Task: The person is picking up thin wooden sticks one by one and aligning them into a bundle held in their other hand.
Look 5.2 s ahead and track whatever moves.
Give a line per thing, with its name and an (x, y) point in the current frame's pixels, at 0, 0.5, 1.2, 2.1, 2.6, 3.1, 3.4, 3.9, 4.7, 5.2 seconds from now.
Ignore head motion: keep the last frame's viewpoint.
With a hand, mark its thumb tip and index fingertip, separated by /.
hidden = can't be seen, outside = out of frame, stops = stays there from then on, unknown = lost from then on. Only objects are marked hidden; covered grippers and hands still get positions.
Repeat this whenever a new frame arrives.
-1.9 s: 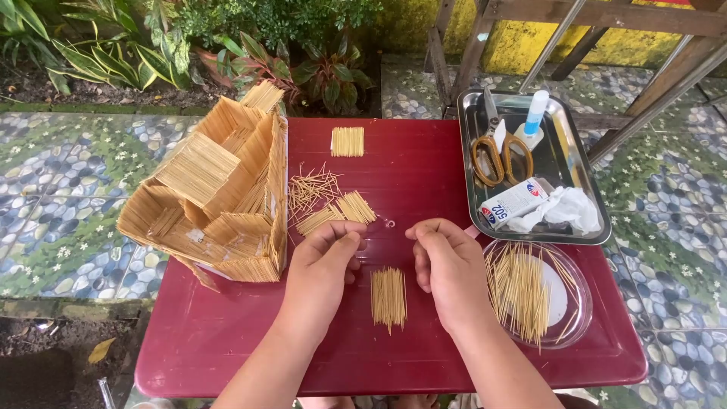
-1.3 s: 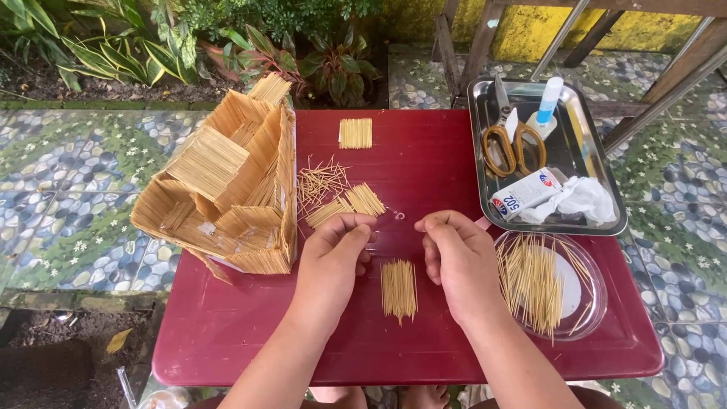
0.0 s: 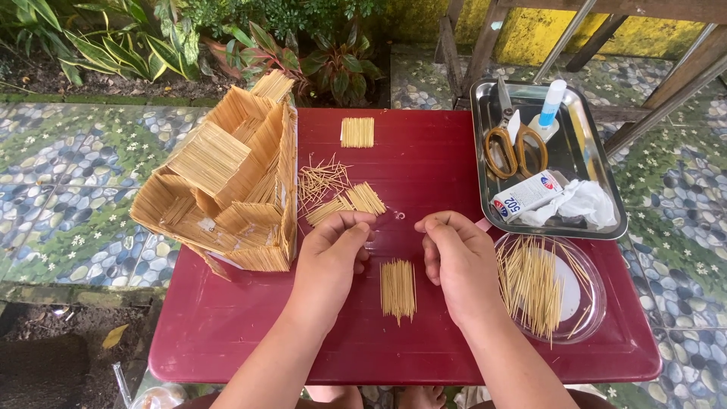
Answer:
left hand: (363, 230)/(375, 223) (362, 228)/(374, 223) (358, 218)/(371, 216) (360, 208)/(371, 230) (373, 217)/(381, 234) (375, 224)/(384, 237) (373, 225)/(383, 236) (395, 244)/(400, 240) (420, 283)/(422, 278) (418, 306)/(417, 300)
right hand: (430, 224)/(415, 228) (431, 224)/(415, 228) (427, 227)/(416, 222) (410, 226)/(409, 222) (423, 231)/(417, 241) (482, 287)/(437, 277) (524, 319)/(456, 307) (444, 288)/(430, 272) (422, 283)/(413, 261) (420, 305)/(396, 269)

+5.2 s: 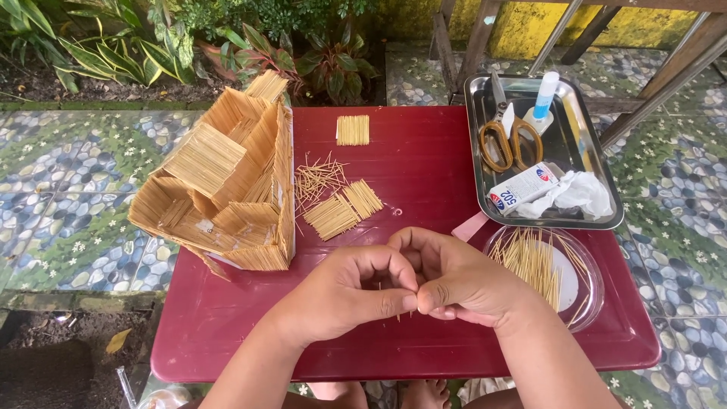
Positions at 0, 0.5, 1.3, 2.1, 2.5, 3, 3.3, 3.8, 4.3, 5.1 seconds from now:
left hand: (415, 300)/(414, 293) (410, 298)/(407, 299) (409, 292)/(402, 275) (388, 299)/(387, 285) (387, 303)/(380, 288) (395, 296)/(392, 277) (395, 291)/(385, 280) (394, 294)/(388, 283) (395, 289)/(390, 267) (393, 296)/(389, 280)
right hand: (417, 298)/(394, 263) (415, 296)/(393, 258) (395, 276)/(408, 224) (384, 286)/(407, 228) (380, 287)/(405, 233) (386, 281)/(411, 230) stops

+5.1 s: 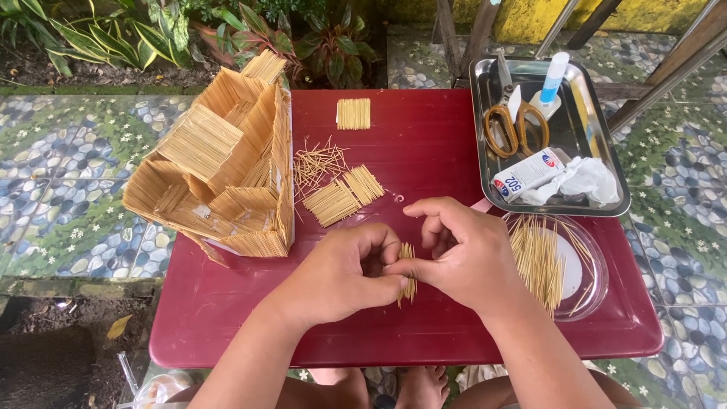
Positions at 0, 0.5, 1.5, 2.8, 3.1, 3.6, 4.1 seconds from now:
left hand: (396, 284)/(391, 268) (407, 283)/(391, 273) (398, 269)/(399, 256) (393, 299)/(393, 297) (396, 302)/(392, 304) (400, 293)/(391, 296) (405, 281)/(402, 277)
right hand: (387, 268)/(412, 217) (389, 256)/(415, 213) (390, 261)/(415, 212) (393, 313)/(402, 221) (395, 313)/(401, 221) (395, 301)/(405, 215) (396, 288)/(410, 210)

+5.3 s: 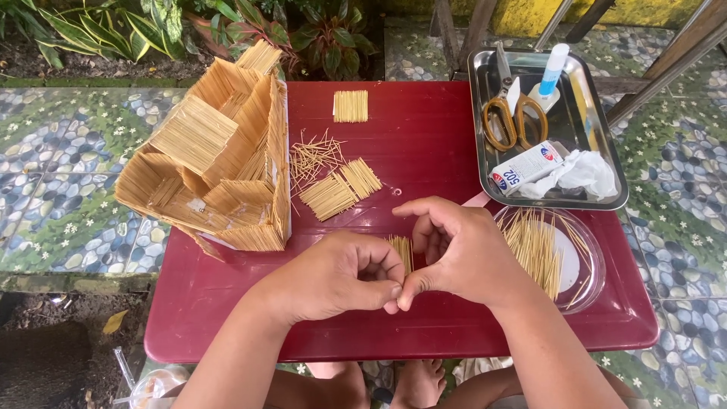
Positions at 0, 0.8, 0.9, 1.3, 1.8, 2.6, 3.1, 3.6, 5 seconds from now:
left hand: (401, 296)/(401, 297) (397, 283)/(398, 285) (402, 279)/(404, 277) (406, 286)/(406, 274) (400, 292)/(402, 285) (397, 285)/(396, 277) (398, 291)/(395, 287) (396, 292)/(393, 290) (400, 289)/(399, 283)
right hand: (397, 311)/(399, 216) (395, 288)/(406, 206) (397, 288)/(408, 207) (396, 290)/(406, 209) (393, 302)/(400, 213) (392, 293)/(403, 210) stops

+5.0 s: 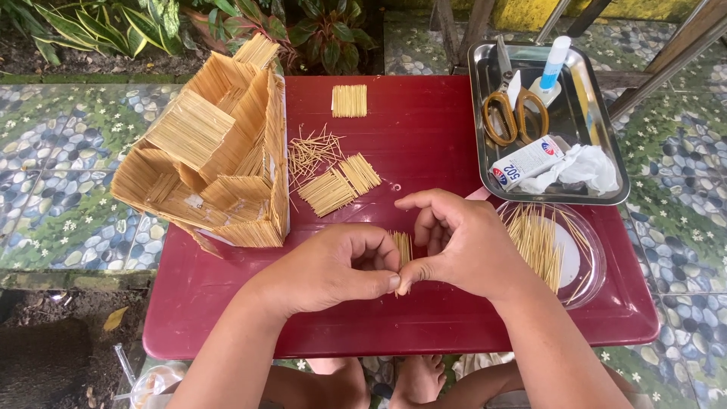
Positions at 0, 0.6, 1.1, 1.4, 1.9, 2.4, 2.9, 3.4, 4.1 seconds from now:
right hand: (392, 291)/(401, 206) (395, 307)/(395, 213) (394, 301)/(397, 211) (394, 299)/(399, 211) (392, 297)/(397, 210) (392, 296)/(397, 210) (391, 293)/(396, 210) (394, 290)/(401, 208) (395, 307)/(392, 216)

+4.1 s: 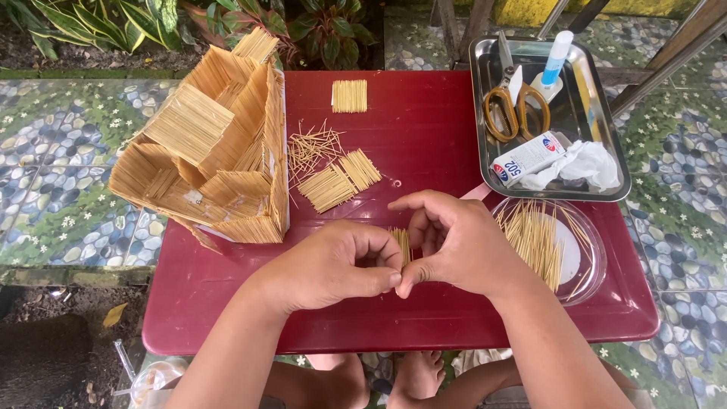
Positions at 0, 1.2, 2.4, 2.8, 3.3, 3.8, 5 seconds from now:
left hand: (396, 285)/(392, 285) (403, 274)/(395, 279) (412, 277)/(403, 279) (415, 267)/(404, 275) (413, 264)/(402, 272) (409, 265)/(404, 263) (407, 247)/(402, 248)
right hand: (396, 302)/(392, 211) (398, 295)/(393, 207) (399, 290)/(393, 207) (403, 279)/(393, 204) (406, 271)/(394, 204) (405, 271)/(401, 198) (440, 223)/(420, 196)

